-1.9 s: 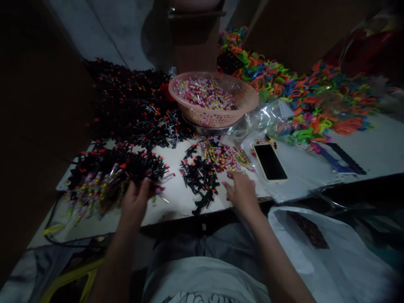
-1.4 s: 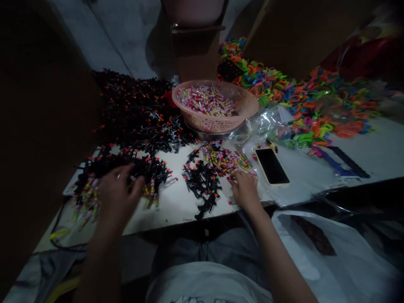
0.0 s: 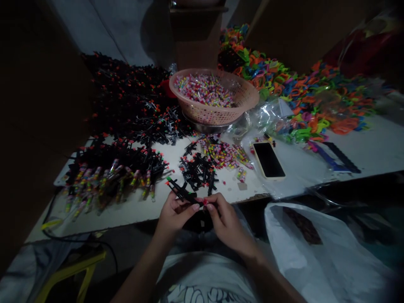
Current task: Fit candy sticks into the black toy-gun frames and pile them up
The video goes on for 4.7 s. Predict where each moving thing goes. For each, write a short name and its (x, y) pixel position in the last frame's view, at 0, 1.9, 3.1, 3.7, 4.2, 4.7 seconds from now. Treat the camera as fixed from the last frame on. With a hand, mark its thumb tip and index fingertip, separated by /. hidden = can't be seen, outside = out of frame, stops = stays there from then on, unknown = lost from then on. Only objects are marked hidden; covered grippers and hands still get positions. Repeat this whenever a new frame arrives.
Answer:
black toy-gun frame: (183, 193) (79, 159) hidden hidden hidden hidden
candy stick: hidden hidden (244, 171) (204, 197) (203, 198) (204, 201)
left hand: (200, 206)/(189, 192) (99, 153)/(87, 139) (181, 194)/(179, 197) (197, 198)/(187, 187) (198, 200)/(188, 190) (194, 193)/(192, 191)
right hand: (209, 205)/(204, 204) (217, 187)/(216, 185) (242, 171)/(245, 171) (204, 199)/(200, 196) (206, 202)/(206, 200) (200, 203)/(201, 205)

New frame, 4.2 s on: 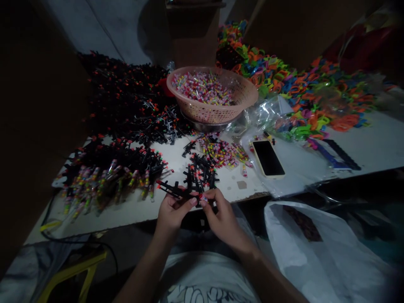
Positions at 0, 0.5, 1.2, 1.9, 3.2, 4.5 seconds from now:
black toy-gun frame: (177, 192) (181, 194) (90, 152) hidden hidden hidden
black toy-gun frame: hidden hidden hidden (191, 182) (181, 190) (97, 158)
left hand: (197, 200)/(187, 190) (193, 193)/(191, 191) (111, 153)/(105, 149) (191, 183)/(191, 175) (197, 193)/(189, 188) (110, 158)/(101, 150)
right hand: (205, 201)/(205, 200) (200, 203)/(200, 204) (246, 176)/(242, 168) (207, 194)/(205, 191) (211, 199)/(204, 191) (230, 169)/(231, 165)

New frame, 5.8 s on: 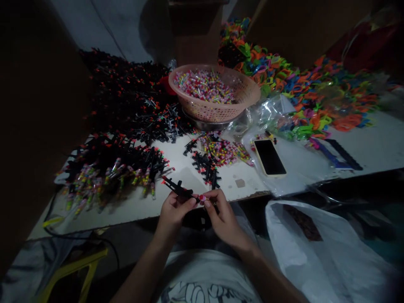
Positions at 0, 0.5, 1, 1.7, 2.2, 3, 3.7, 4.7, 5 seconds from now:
black toy-gun frame: (179, 189) (180, 192) (180, 190) (182, 190) (90, 153) hidden hidden hidden hidden
black toy-gun frame with green tip: hidden hidden hidden hidden hidden (195, 193) (189, 189) (180, 191) (182, 192)
candy stick: hidden hidden hidden hidden hidden (223, 171) (206, 195) (207, 198) (205, 202)
left hand: (195, 199)/(187, 192) (196, 199)/(189, 193) (199, 196)/(190, 190) (198, 191)/(195, 188) (104, 152)/(89, 141) (196, 205)/(197, 185) (197, 188)/(190, 181) (197, 196)/(192, 188) (198, 195)/(197, 190)
right hand: (207, 203)/(204, 198) (206, 203)/(204, 201) (208, 201)/(208, 198) (199, 198)/(202, 199) (218, 152)/(222, 143) (222, 170)/(221, 166) (210, 197)/(205, 194) (211, 202)/(209, 200) (203, 204)/(206, 201)

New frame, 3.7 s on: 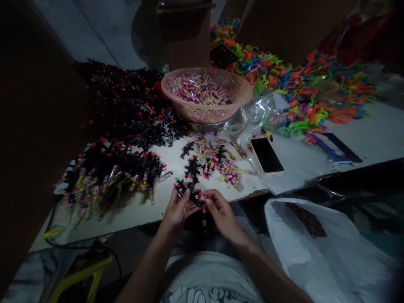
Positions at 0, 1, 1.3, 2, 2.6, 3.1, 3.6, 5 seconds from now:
black toy-gun frame with green tip: (186, 192) (177, 195) (179, 196) (82, 160) hidden hidden hidden hidden
black toy-gun frame: hidden hidden hidden (189, 193) (189, 192) (193, 199) (197, 212) (176, 192)
candy stick: hidden hidden hidden hidden (214, 180) (204, 190) (196, 197) (198, 198)
left hand: (193, 191)/(187, 184) (193, 199)/(188, 191) (195, 197)/(195, 193) (93, 161)/(87, 151) (189, 200)/(187, 187) (186, 202)/(188, 197) (196, 211)/(194, 204) (191, 199)/(184, 192)
right hand: (206, 199)/(202, 196) (208, 204)/(206, 202) (200, 206)/(204, 204) (221, 183)/(220, 178) (214, 186)/(219, 186) (204, 192)/(202, 186) (197, 199)/(196, 202) (203, 202)/(202, 203)

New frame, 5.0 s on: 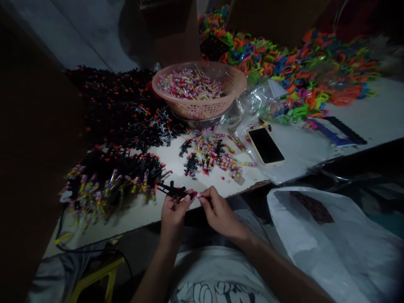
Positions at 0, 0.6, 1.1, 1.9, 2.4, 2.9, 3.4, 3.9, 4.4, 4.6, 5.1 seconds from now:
black toy-gun frame: hidden hidden hidden (188, 164) (182, 171) (194, 199) (186, 191) (174, 195) (173, 195) (175, 199) (170, 188)
candy stick: hidden hidden hidden (229, 166) (222, 170) (210, 185) (208, 178) (202, 194) (198, 196) (197, 196) (191, 205)
left hand: (190, 196)/(183, 190) (190, 197)/(185, 189) (192, 192)/(191, 189) (188, 172)/(184, 160) (178, 174)/(178, 171) (198, 207)/(200, 206) (194, 203)/(194, 196) (192, 198)/(188, 192) (192, 198)/(189, 194) (192, 196)/(189, 190) (183, 191)/(179, 188)
right hand: (203, 199)/(201, 199) (199, 203)/(198, 200) (198, 199)/(199, 195) (227, 166)/(230, 164) (219, 172)/(216, 168) (206, 188)/(204, 184) (209, 184)/(209, 178) (200, 195)/(201, 192) (200, 200)/(197, 199) (196, 202)/(195, 197) (211, 178)/(215, 169)

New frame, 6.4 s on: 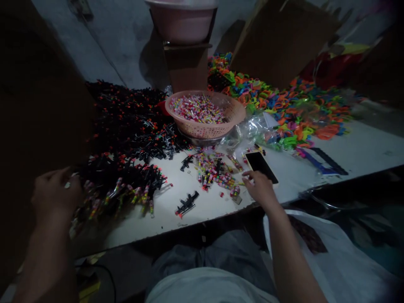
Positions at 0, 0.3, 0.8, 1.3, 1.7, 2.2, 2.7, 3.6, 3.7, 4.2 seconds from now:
black toy-gun frame: (187, 204) (187, 204) (182, 202) (194, 204) (187, 207) (178, 207) (174, 209) (98, 173) hidden hidden
candy stick: hidden (235, 194) (234, 190) (210, 196) (205, 203) (204, 210) (199, 212) hidden hidden hidden
candy stick: hidden hidden hidden hidden hidden hidden hidden (241, 185) (239, 185) (222, 192)
left hand: (82, 173)/(81, 171) (163, 203)/(161, 194) (182, 211)/(179, 197) (184, 206)/(179, 195) (188, 209)/(183, 200) (194, 213)/(186, 203) (193, 214)/(186, 206) (99, 176)/(88, 169) (112, 170)/(96, 162) (188, 169)/(186, 165)
right hand: (245, 179)/(243, 176) (234, 195)/(233, 192) (234, 190)/(234, 186) (209, 201)/(209, 196) (206, 209)/(205, 203) (208, 212)/(203, 206) (202, 216)/(195, 214) (240, 184)/(243, 184) (238, 184)/(241, 187) (223, 192)/(222, 190)

